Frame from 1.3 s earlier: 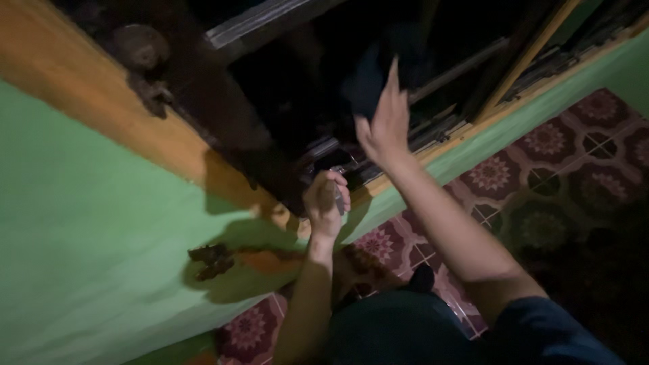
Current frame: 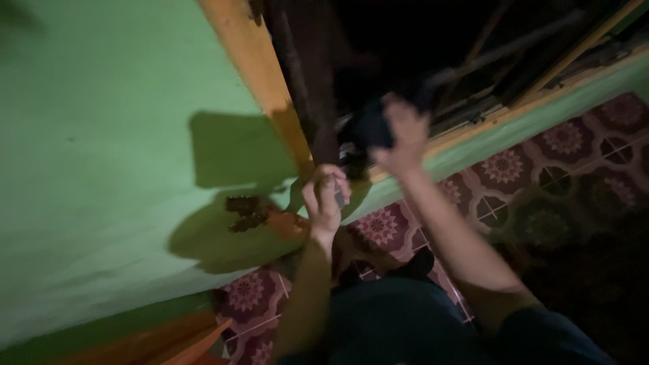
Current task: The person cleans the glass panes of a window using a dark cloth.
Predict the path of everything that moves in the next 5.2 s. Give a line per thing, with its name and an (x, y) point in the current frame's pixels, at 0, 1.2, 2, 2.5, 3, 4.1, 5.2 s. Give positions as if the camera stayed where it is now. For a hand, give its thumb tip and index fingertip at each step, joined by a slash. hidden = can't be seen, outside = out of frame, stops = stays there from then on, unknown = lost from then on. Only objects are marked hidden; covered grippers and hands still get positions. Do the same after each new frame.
dark cloth: (383, 115) (391, 34) (356, 54) (356, 59) (423, 85) (376, 79) (328, 134)
small spray bottle: (336, 194) (364, 170) (346, 192) (349, 179) (370, 166) (371, 181) (368, 196)
left hand: (326, 178)/(343, 179) (357, 161)/(365, 155) (339, 186)/(347, 178) (337, 172)/(349, 166) (371, 154)/(381, 156) (362, 173)/(371, 165) (358, 190)/(368, 182)
right hand: (369, 143)/(387, 106) (357, 86)/(395, 10) (321, 110)/(344, 37) (342, 113)/(340, 52) (400, 108)/(438, 63) (358, 119)/(357, 68) (341, 158)/(316, 115)

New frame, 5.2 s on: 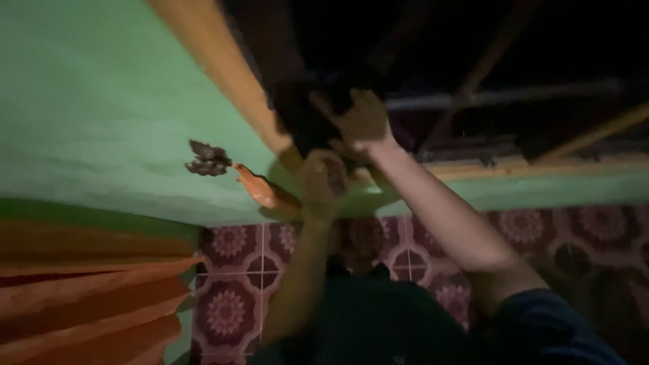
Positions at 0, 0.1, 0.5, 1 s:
dark cloth: (324, 114) (342, 113) (429, 110) (374, 132)
right hand: (333, 141)/(317, 92) (347, 153)/(327, 112) (408, 119)/(425, 93) (376, 161)/(364, 128)

